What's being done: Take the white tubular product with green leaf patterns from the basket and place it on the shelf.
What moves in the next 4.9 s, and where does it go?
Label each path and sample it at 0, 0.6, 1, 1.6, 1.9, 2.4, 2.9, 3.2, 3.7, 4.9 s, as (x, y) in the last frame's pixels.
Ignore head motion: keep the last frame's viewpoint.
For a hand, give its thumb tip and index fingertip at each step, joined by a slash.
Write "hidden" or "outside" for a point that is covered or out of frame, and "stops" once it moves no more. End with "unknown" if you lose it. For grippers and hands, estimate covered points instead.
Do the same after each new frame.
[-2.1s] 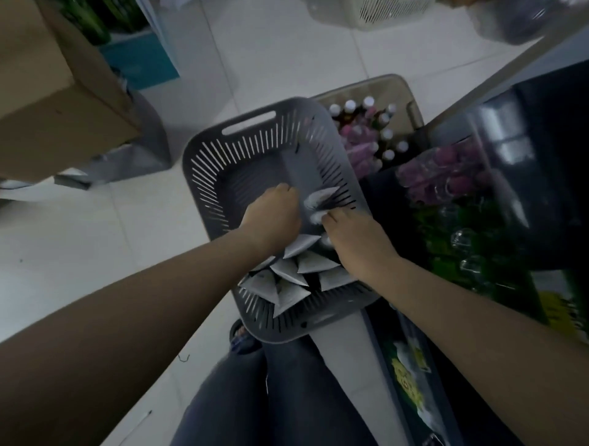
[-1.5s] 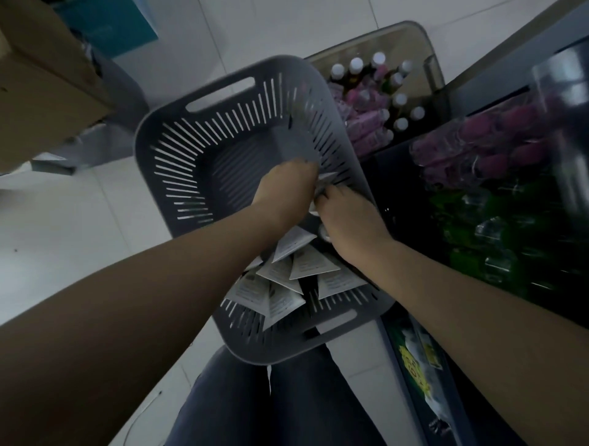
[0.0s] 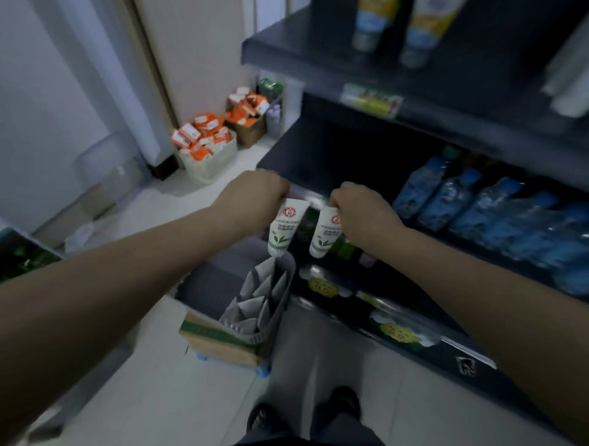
white tube with green leaf pattern: (285, 226) (540, 225) outside outside outside outside outside outside stops
white tube with green leaf pattern: (326, 231) outside outside outside outside outside outside outside stops
left hand: (278, 194)/(276, 200) (588, 166)/(567, 173) outside outside outside outside outside outside outside (206, 244)/(194, 230)
right hand: (339, 207)/(333, 206) outside outside outside outside outside outside outside outside (242, 239)/(227, 218)

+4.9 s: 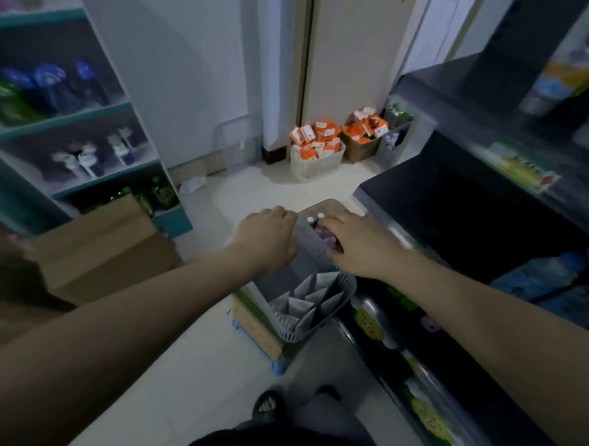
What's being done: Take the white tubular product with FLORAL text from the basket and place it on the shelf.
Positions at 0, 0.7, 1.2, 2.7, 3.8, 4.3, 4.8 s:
white FLORAL tube: hidden hidden hidden (288, 261) outside outside hidden
white FLORAL tube: hidden (296, 272) (297, 284) (307, 260) outside hidden hidden
left hand: (297, 237)/(291, 221) (281, 280)/(275, 276) (276, 295)/(277, 291) (273, 248)/(281, 247) outside unknown
right hand: (328, 247)/(321, 223) (305, 272)/(293, 262) (308, 280)/(300, 281) (319, 248)/(315, 251) outside unknown

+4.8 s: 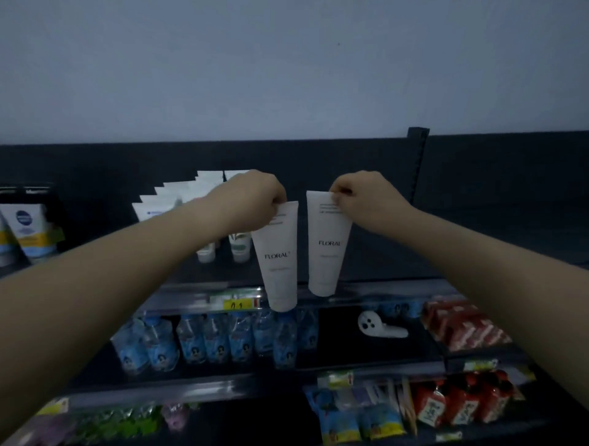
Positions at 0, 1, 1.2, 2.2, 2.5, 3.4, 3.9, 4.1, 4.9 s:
white FLORAL tube: (278, 256) (274, 187) stops
white FLORAL tube: (328, 243) (304, 195) stops
left hand: (267, 198)/(279, 207) (269, 161)/(275, 167) (269, 164)/(274, 169) (275, 170)/(276, 155) (258, 178)/(248, 156) outside outside outside outside
right hand: (335, 189)/(329, 198) (308, 163)/(303, 168) (308, 162)/(303, 166) (296, 170)/(292, 153) (274, 178)/(269, 155) outside outside outside outside

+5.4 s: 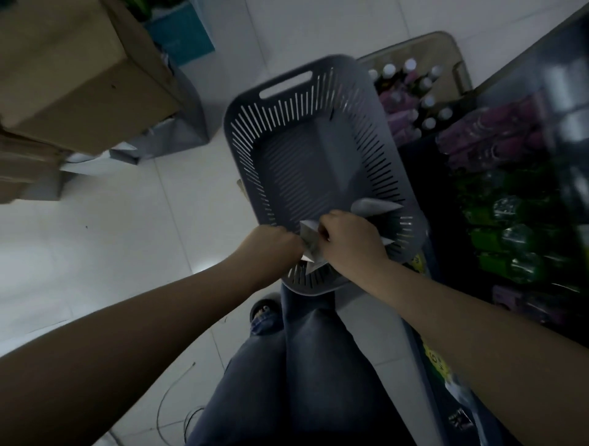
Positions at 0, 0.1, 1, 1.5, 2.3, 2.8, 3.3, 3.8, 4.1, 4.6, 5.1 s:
white FLORAL tube: (306, 258) (304, 253) (359, 326) outside hidden hidden hidden hidden hidden hidden hidden
white FLORAL tube: (311, 235) (311, 232) outside outside hidden hidden hidden hidden hidden hidden hidden
left hand: (284, 245)/(285, 252) (276, 245)/(280, 251) (369, 384)/(401, 366) unknown
right hand: (318, 224)/(323, 229) (318, 223)/(325, 228) outside unknown

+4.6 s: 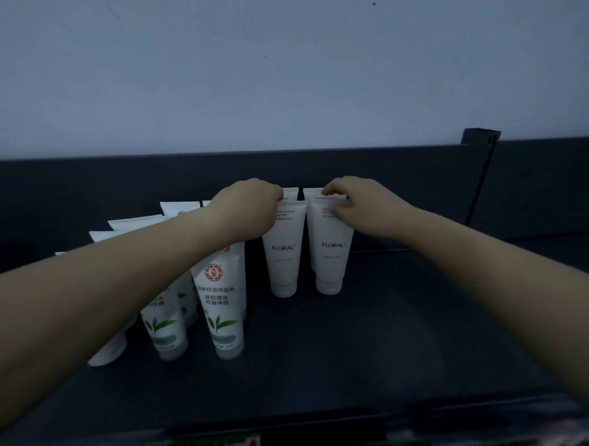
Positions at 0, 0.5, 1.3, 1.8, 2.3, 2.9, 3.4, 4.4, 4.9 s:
white FLORAL tube: (284, 248) (302, 209) stops
left hand: (266, 201)/(273, 200) (263, 218)/(244, 196) unknown
right hand: (333, 203)/(322, 190) (295, 214)/(280, 187) unknown

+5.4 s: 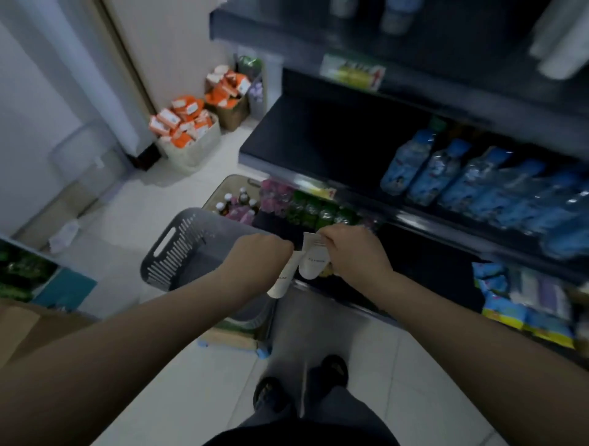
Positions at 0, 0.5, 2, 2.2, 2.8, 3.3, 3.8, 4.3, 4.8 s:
white FLORAL tube: (283, 276) (459, 310) outside outside outside outside outside outside outside
white FLORAL tube: (314, 257) (533, 326) outside outside outside outside outside outside outside
left hand: (273, 254)/(283, 251) (463, 261)/(472, 262) outside outside outside outside outside outside outside
right hand: (328, 239)/(321, 243) (563, 295)/(540, 292) outside outside outside outside outside outside outside

